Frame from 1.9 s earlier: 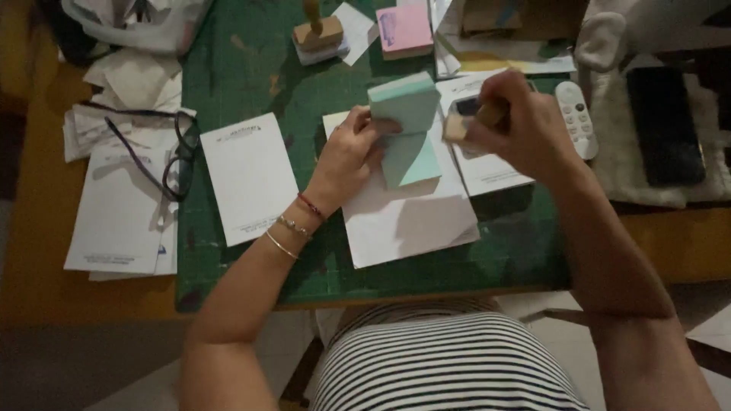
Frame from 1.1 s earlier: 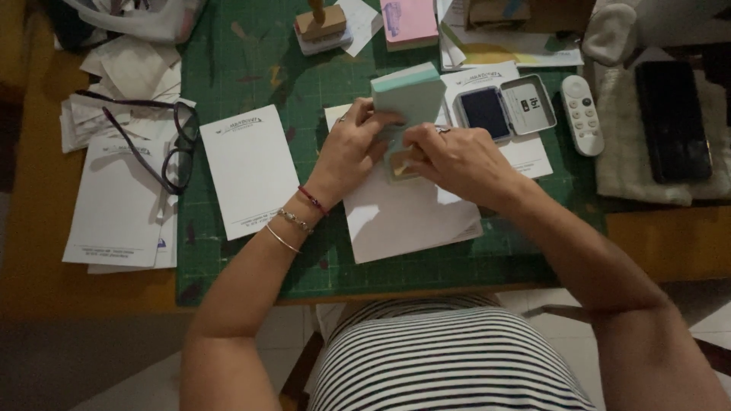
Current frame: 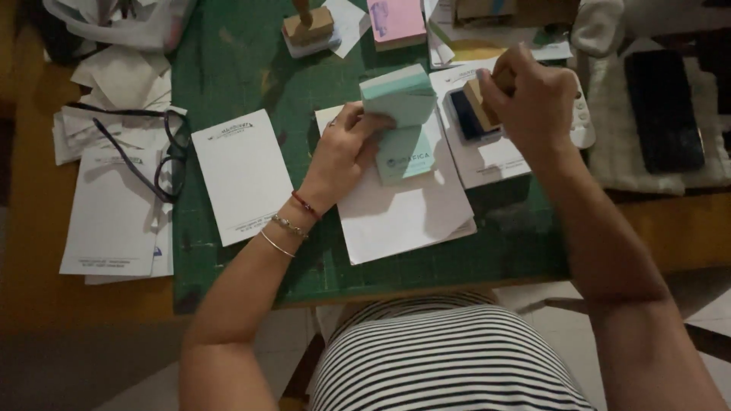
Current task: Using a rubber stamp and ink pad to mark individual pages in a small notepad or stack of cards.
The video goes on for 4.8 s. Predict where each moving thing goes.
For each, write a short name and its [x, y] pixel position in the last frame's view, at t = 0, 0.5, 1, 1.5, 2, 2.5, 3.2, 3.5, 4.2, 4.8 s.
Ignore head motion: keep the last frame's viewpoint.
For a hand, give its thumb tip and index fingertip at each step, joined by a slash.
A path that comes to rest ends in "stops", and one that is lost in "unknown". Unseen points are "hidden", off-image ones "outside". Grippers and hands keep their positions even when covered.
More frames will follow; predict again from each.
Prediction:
wooden rubber stamp: [484, 100] [475, 107] [474, 107] [475, 107] [474, 108] [471, 109] [473, 107] [471, 106] [401, 159] [405, 161]
left hand: [376, 137]/[389, 124] [394, 162]/[395, 125] [395, 172]/[395, 127] [392, 162]/[397, 129] [382, 133]/[384, 123] [375, 125]/[368, 122] [376, 137]/[391, 120] [374, 139]/[393, 118] [383, 139]/[393, 117] [384, 140]/[390, 113]
right hand: [477, 68]/[505, 78] [465, 80]/[488, 86] [465, 81]/[489, 83] [468, 80]/[487, 84] [464, 83]/[489, 84] [462, 84]/[486, 88] [463, 81]/[489, 85] [479, 84]/[495, 75] [408, 158]/[405, 139] [400, 157]/[411, 145]

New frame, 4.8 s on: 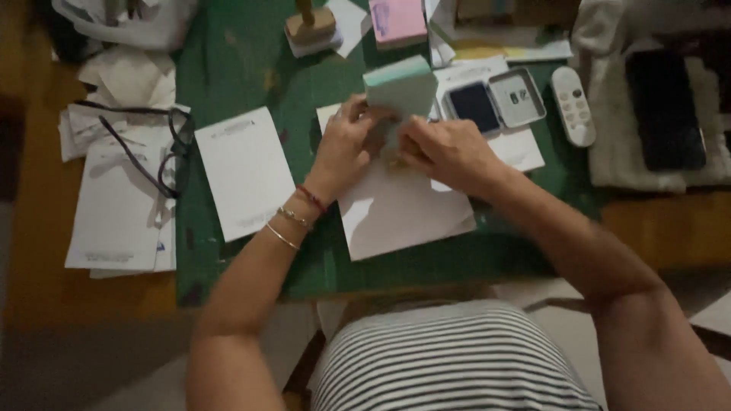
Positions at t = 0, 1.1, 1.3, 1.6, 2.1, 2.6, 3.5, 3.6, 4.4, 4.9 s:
wooden rubber stamp: [404, 159] [470, 106] [471, 105] [474, 106] [474, 105] [474, 105] [475, 103] [472, 106] [440, 127] [399, 155]
left hand: [384, 139]/[389, 112] [380, 143]/[392, 121] [385, 136]/[390, 118] [391, 142]/[392, 116] [396, 158]/[390, 115] [375, 135]/[383, 125] [381, 134]/[392, 121] [380, 132]/[390, 120] [383, 136]/[391, 118] [381, 140]/[392, 118]
right hand: [399, 155]/[411, 143] [464, 77]/[485, 83] [460, 77]/[488, 86] [461, 76]/[489, 86] [463, 76]/[488, 86] [463, 76]/[486, 83] [467, 73]/[489, 79] [463, 77]/[485, 87] [446, 124]/[458, 107] [407, 159]/[406, 138]

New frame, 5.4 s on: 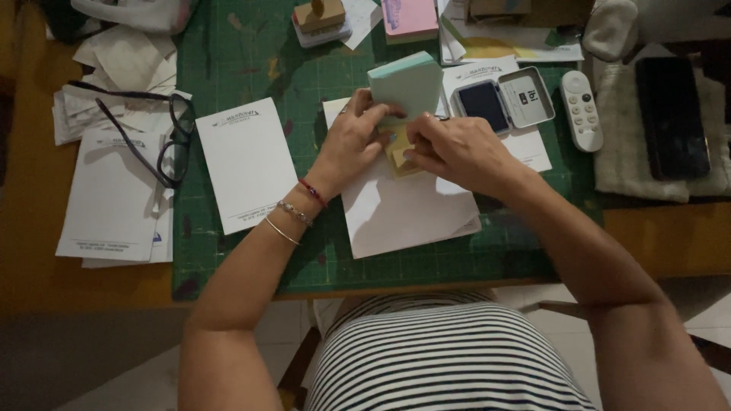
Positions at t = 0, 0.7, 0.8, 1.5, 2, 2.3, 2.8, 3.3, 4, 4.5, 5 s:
wooden rubber stamp: [407, 158] [427, 135] [456, 115] [480, 104] [491, 103] [492, 105] [491, 105] [491, 82] [488, 99] stops
left hand: [389, 135]/[402, 115] [386, 133]/[400, 114] [382, 134]/[399, 113] [384, 144]/[401, 121] [390, 143]/[402, 117] [388, 142]/[400, 119] [389, 142]/[401, 119] [389, 142]/[400, 118] [391, 142]/[401, 118] [403, 145]/[401, 118] [408, 165]/[402, 120]
right hand: [414, 154]/[413, 138] [431, 138]/[442, 119] [460, 116]/[485, 88] [475, 72]/[503, 85] [488, 84]/[498, 79] [492, 84]/[503, 72] [496, 83]/[502, 69] [491, 76]/[510, 72] [489, 81]/[497, 71] stops

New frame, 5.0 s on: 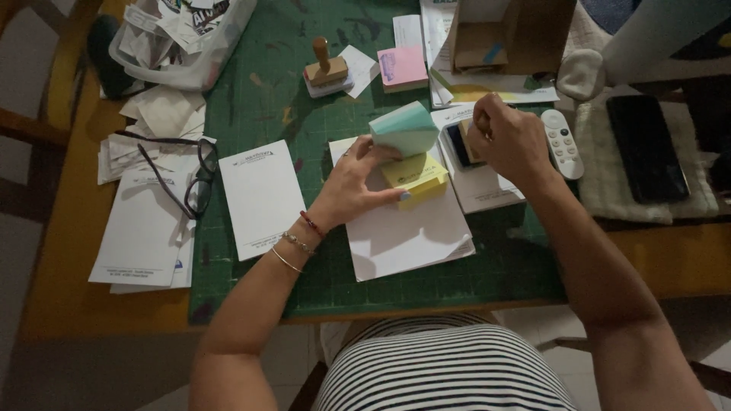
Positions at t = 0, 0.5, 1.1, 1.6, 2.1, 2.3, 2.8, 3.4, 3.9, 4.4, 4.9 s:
wooden rubber stamp: [475, 139] [475, 139] [474, 139] [474, 139] [474, 139] [475, 139] [475, 137] [477, 134] [394, 188] stops
teal and yellow notepad: [411, 156] [411, 156] [413, 158] [408, 160] [398, 163] [397, 163] [395, 162] [396, 161] stops
left hand: [404, 195]/[399, 157] [401, 184]/[399, 157] [392, 174]/[397, 163] [381, 164]/[385, 154] [377, 154]/[374, 142] [374, 150]/[363, 141] [381, 169]/[389, 157] [377, 174]/[390, 156] [380, 177]/[393, 154] [385, 176]/[389, 155] [371, 169]/[393, 153]
right hand: [478, 123]/[480, 118] [479, 123]/[480, 118] [475, 125]/[479, 116] [478, 123]/[481, 117] [475, 124]/[478, 118] [473, 124]/[479, 117] [474, 125]/[481, 116] [478, 131]/[494, 106] [405, 188]/[402, 173] [399, 196]/[400, 180] [396, 190]/[396, 177]

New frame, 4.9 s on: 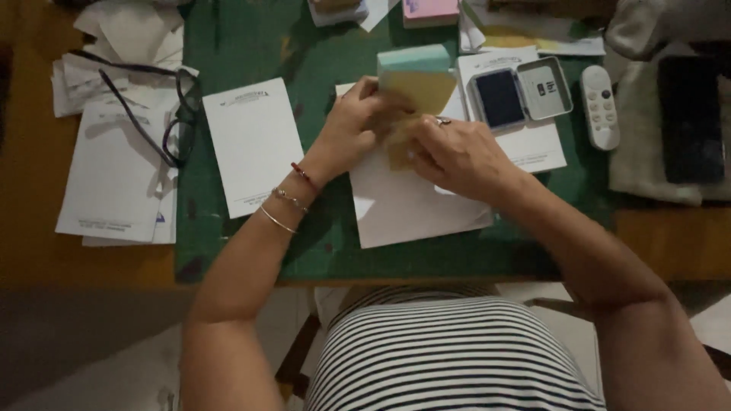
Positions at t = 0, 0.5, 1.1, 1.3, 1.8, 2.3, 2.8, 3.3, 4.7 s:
wooden rubber stamp: [407, 153] [533, 91] [507, 91] stops
teal and yellow notepad: [412, 108] [417, 115] [421, 115] [423, 114] stops
left hand: [384, 122]/[412, 105] [383, 118]/[412, 116] [396, 128]/[411, 107] [405, 132]/[416, 107] [412, 157]/[413, 113] [412, 157]/[411, 111] [407, 125]/[409, 115] [393, 123]/[401, 106] [391, 110]/[394, 94]
right hand: [411, 150]/[414, 134] [552, 73]/[565, 58] [506, 78]/[524, 63] stops

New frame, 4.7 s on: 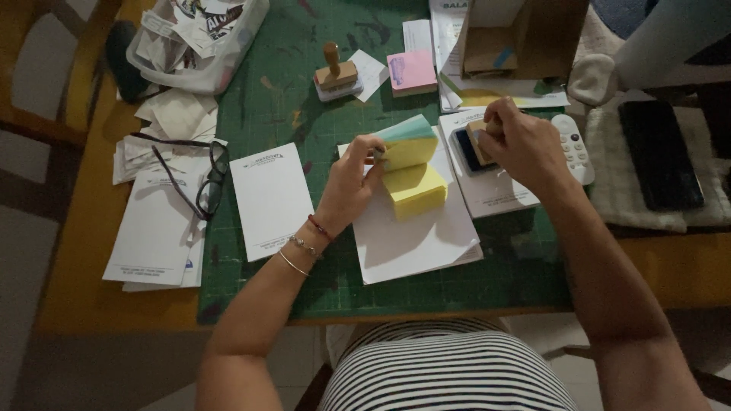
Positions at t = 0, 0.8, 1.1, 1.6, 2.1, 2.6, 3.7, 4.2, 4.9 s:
wooden rubber stamp: [484, 142] [483, 141] [483, 142] [486, 141] [481, 145] [466, 172] [407, 198] [495, 134] [483, 146]
left hand: [382, 161]/[383, 148] [391, 165]/[395, 163] [387, 169]/[403, 164] [387, 166]/[407, 166] [389, 179]/[406, 166] [391, 182]/[407, 171] [398, 183]/[408, 168] [390, 181]/[407, 169] [404, 190]/[404, 167]
right hand: [481, 133]/[491, 119] [481, 134]/[491, 120] [476, 135]/[489, 119] [482, 133]/[497, 118] [477, 133]/[488, 124] [470, 174]/[482, 148] [411, 200]/[409, 188] [506, 121]/[518, 110] [479, 136]/[490, 121]

